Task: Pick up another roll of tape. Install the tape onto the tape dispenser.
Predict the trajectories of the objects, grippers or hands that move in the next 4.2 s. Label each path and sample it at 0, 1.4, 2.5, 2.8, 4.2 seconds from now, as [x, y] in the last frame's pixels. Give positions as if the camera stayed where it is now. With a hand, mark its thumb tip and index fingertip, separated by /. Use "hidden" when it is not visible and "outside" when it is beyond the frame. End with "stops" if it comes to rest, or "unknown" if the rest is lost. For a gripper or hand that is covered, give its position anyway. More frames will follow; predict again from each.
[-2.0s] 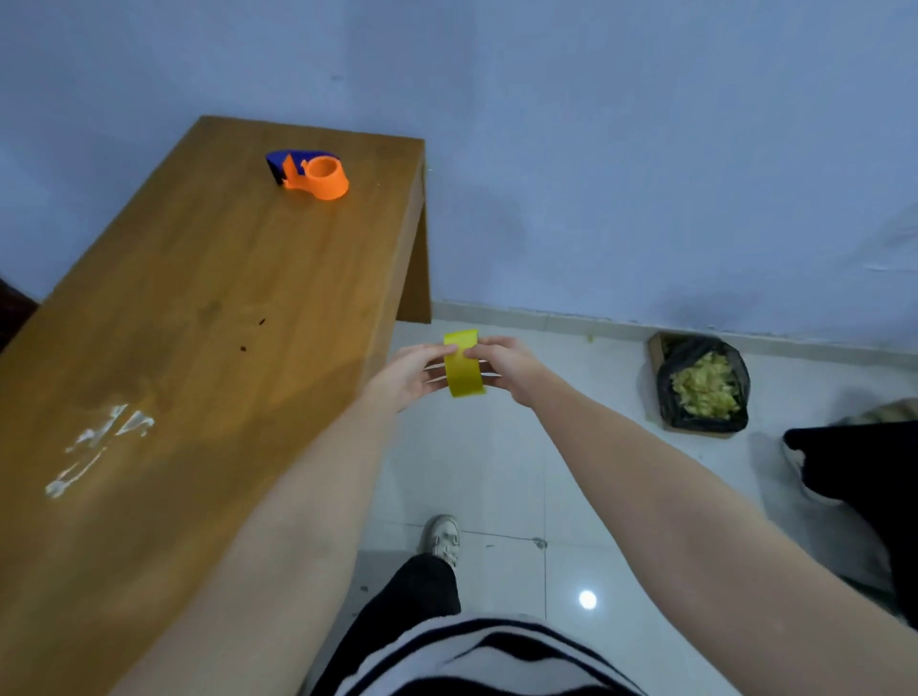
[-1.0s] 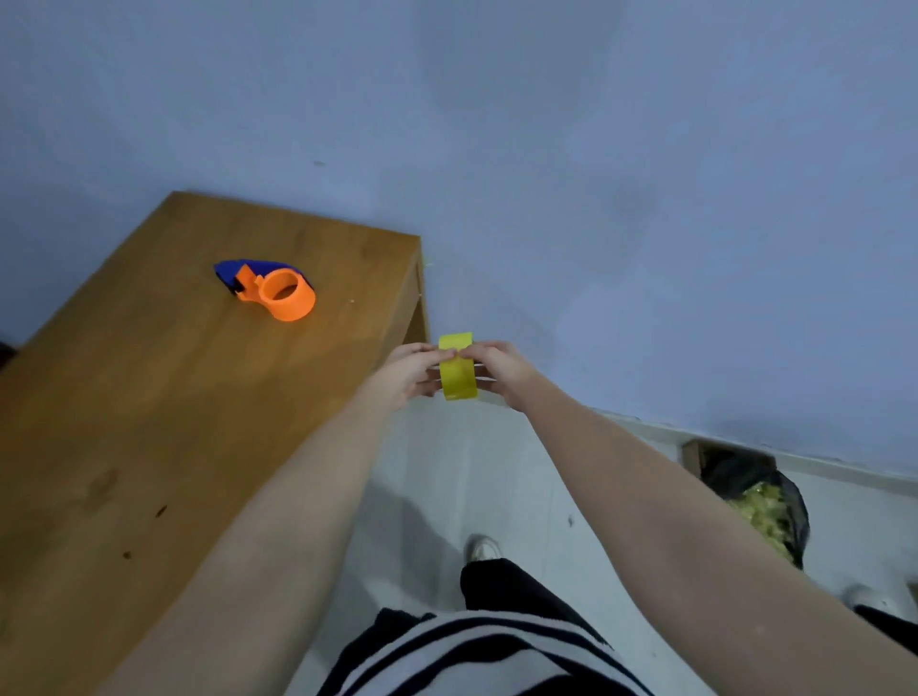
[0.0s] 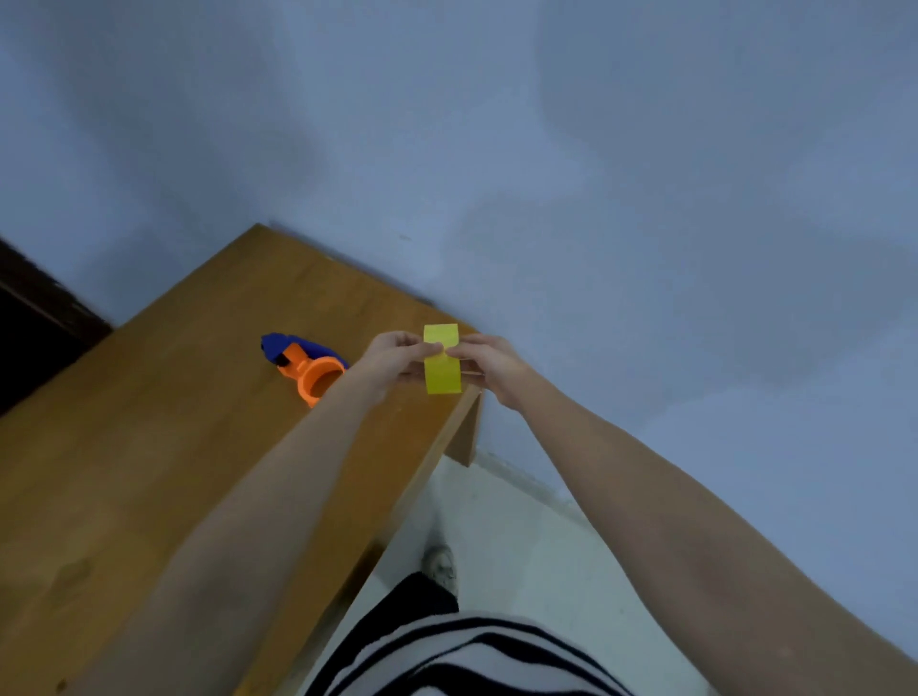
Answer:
yellow tape roll: [442, 359] [283, 379] [314, 420] [317, 427] [332, 407]
orange and blue tape dispenser: [306, 367] [310, 369] [317, 389] stops
left hand: [441, 347]/[431, 347] [306, 379]/[287, 390] [333, 419]/[314, 425] [336, 423]/[316, 432] [355, 455]/[340, 423]
right hand: [445, 352]/[442, 345] [331, 371]/[331, 358] [353, 358]/[339, 349] [358, 364]/[346, 355] [342, 397]/[331, 374]

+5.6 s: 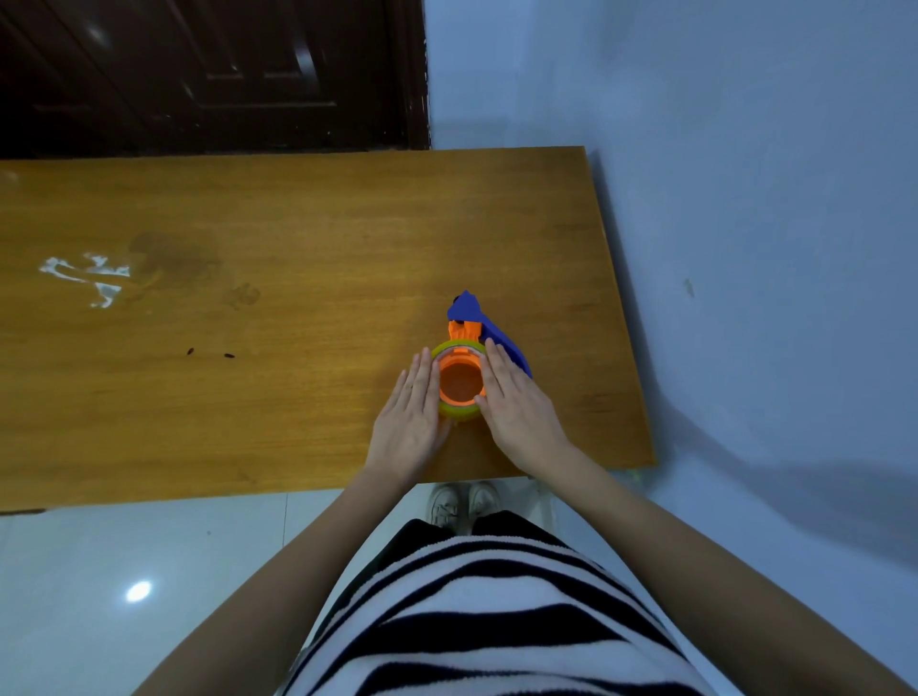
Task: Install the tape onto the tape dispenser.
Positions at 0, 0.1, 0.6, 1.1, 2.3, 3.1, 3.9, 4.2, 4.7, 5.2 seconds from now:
yellow tape roll: [460, 379] [461, 382] [460, 381] [465, 384] [510, 383] [513, 383] [519, 377] stops
orange and blue tape dispenser: [468, 347] [468, 348] [465, 346] [469, 350] [480, 396] [484, 396] [495, 399] [497, 403] [490, 400] [483, 392]
left hand: [445, 431]/[428, 369] [444, 441]/[428, 376] [437, 452]/[428, 382] [457, 418]/[444, 351] [534, 383]/[493, 349] [529, 356]/[503, 337] [516, 361]/[500, 378] [515, 357]/[494, 361] [497, 355]/[482, 363] [454, 352]/[445, 363]
right hand: [473, 391]/[484, 343] [472, 395]/[484, 348] [486, 398]/[489, 362] [482, 373]/[504, 354] [540, 350]/[528, 352] [526, 360]/[514, 352] [530, 380]/[519, 350] [518, 405]/[526, 352] [519, 400]/[521, 352] [529, 400]/[527, 361]

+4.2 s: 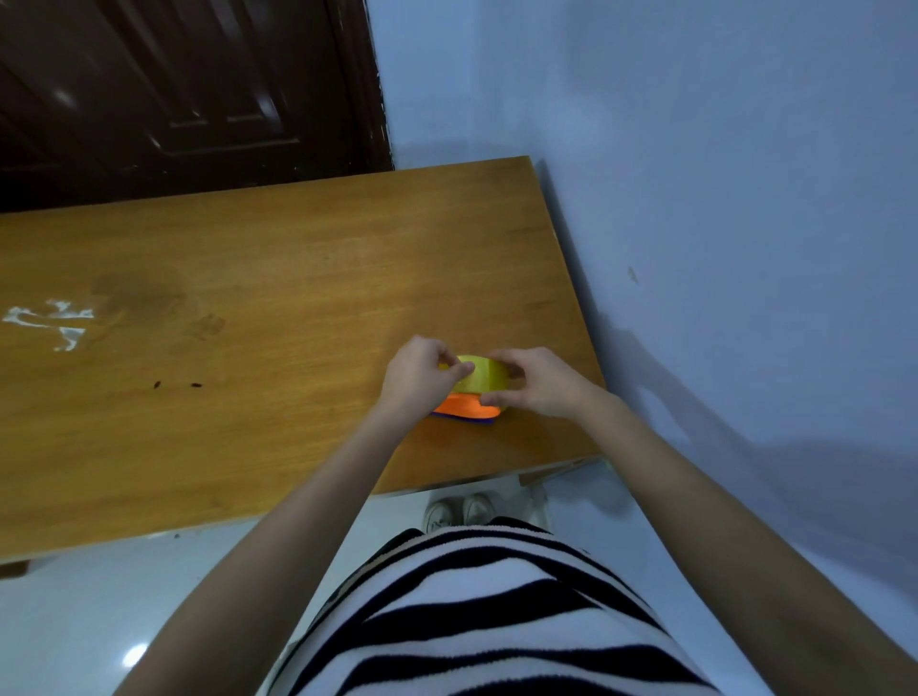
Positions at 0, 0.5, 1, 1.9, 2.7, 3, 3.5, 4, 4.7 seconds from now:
yellow tape roll: [478, 376] [474, 375] [472, 373] [461, 356] [453, 367] [456, 369] [458, 378] [442, 378] [434, 392]
orange and blue tape dispenser: [459, 402] [452, 400] [444, 393] [447, 390] [440, 396] [433, 394] [426, 393] [417, 398] [409, 403]
left hand: [471, 355]/[453, 362] [453, 355]/[439, 364] [412, 356]/[403, 367] [413, 330]/[444, 343] [423, 345]/[429, 349] [399, 349]/[408, 361] [384, 358]/[374, 367] [370, 375]/[361, 384] [367, 390]/[367, 396]
right hand: [478, 401]/[484, 351] [478, 396]/[479, 351] [488, 395]/[485, 359] [438, 358]/[463, 344] [433, 383]/[449, 344] [439, 386]/[454, 348] [444, 398]/[454, 357] [430, 395]/[440, 356] [387, 386]/[409, 376]

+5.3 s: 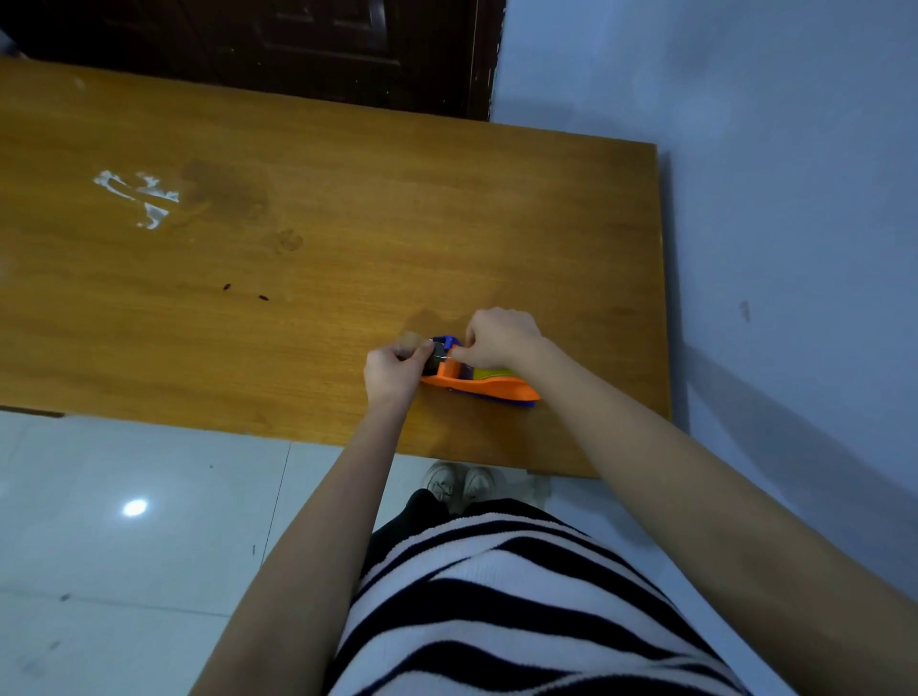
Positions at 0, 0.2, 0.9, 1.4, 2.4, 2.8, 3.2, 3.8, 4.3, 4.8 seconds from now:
yellow tape roll: [493, 373] [495, 375] [506, 374] [504, 374] [484, 361] [478, 362] [474, 365] [485, 373] [515, 371] [538, 355]
orange and blue tape dispenser: [468, 377] [469, 378] [471, 376] [470, 375] [465, 373] [463, 374] [460, 376] [466, 384] [486, 381] [503, 367]
left hand: [430, 340]/[428, 358] [433, 338]/[427, 359] [433, 330]/[428, 355] [436, 325]/[422, 356] [427, 335]/[406, 338] [423, 333]/[413, 351] [411, 330]/[416, 354] [411, 344]/[413, 360] [429, 349]/[427, 346] [459, 311]/[499, 325]
right hand: [450, 347]/[474, 352] [445, 350]/[476, 355] [449, 352]/[479, 355] [453, 355]/[478, 351] [446, 386]/[468, 347] [447, 386]/[462, 339] [445, 390]/[460, 341] [468, 400]/[479, 347] [496, 393]/[500, 342] [514, 378]/[523, 326]

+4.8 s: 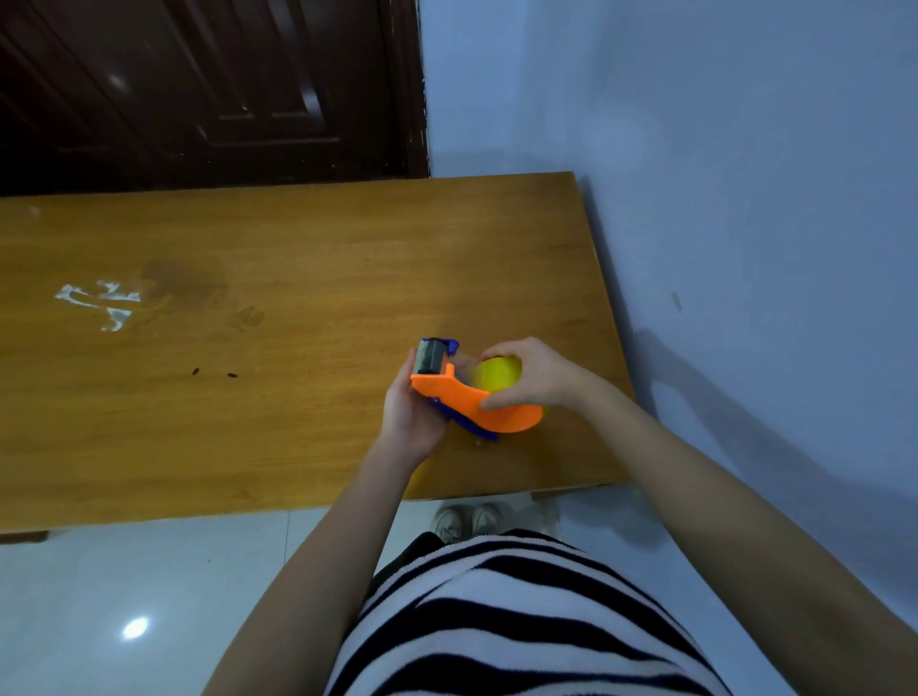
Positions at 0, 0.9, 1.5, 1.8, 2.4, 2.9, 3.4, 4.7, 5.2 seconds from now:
yellow tape roll: [498, 377] [512, 323] [502, 365] [497, 387] [486, 434] [469, 434] [464, 437] [450, 445] [458, 394]
orange and blue tape dispenser: [468, 395] [479, 340] [464, 363] [461, 372] [458, 363] [448, 359] [443, 366] [442, 374] [460, 332]
left hand: [416, 351]/[455, 356] [428, 291]/[461, 309] [433, 288]/[422, 292] [427, 248]/[436, 296] [427, 286]/[419, 294] [397, 251]/[385, 248] [399, 169]/[393, 173] [415, 172]/[409, 169] [456, 364]/[449, 355]
right hand: [478, 404]/[481, 354] [460, 383]/[480, 363] [460, 398]/[485, 392] [462, 398]/[467, 380] [452, 380]/[456, 379] [444, 368]/[449, 387] [436, 370]/[435, 394] [455, 346]/[414, 383] [481, 299]/[422, 322]

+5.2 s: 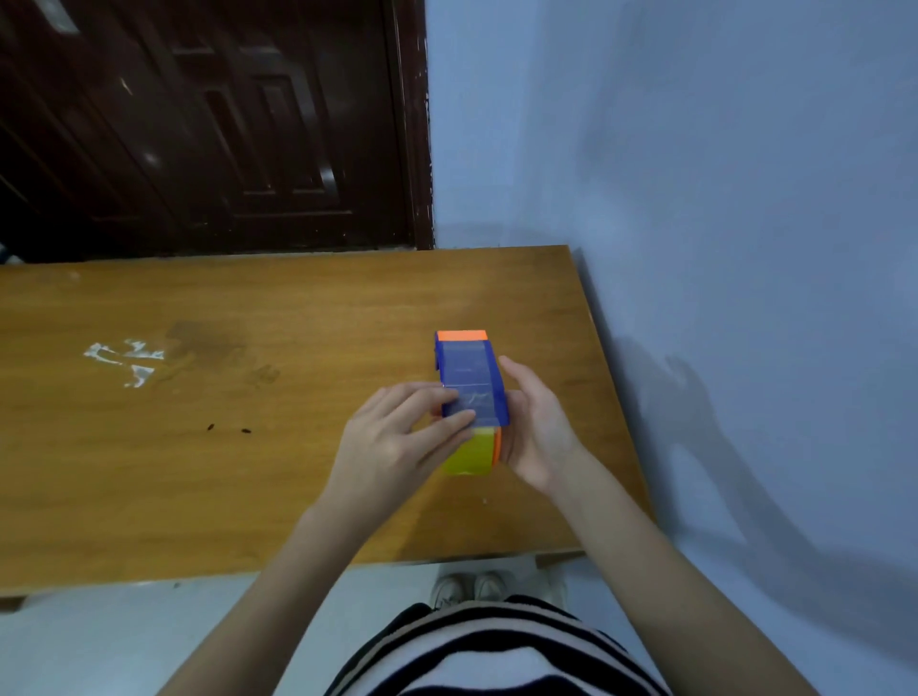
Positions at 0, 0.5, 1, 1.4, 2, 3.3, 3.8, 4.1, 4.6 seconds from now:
yellow tape roll: [469, 449] [480, 443] [485, 432] [487, 401] [494, 387] [513, 396] [499, 389] [514, 382] [516, 383]
orange and blue tape dispenser: [470, 390] [492, 382] [505, 369] [526, 362] [498, 342] [515, 358] [499, 363] [512, 361] [513, 363]
left hand: [468, 420]/[461, 412] [454, 449]/[476, 400] [481, 388]/[469, 353] [509, 387]/[476, 337] [452, 359]/[467, 373] [491, 404]/[492, 405] [488, 412]/[495, 405] [492, 410]/[502, 400] [503, 405]/[495, 401]
right hand: [490, 361]/[435, 381] [483, 402]/[463, 387] [477, 388]/[467, 380] [495, 348]/[480, 356] [576, 383]/[567, 374] [514, 391]/[505, 395] [504, 388]/[498, 392] [515, 393]/[510, 399] [517, 403]/[523, 405]

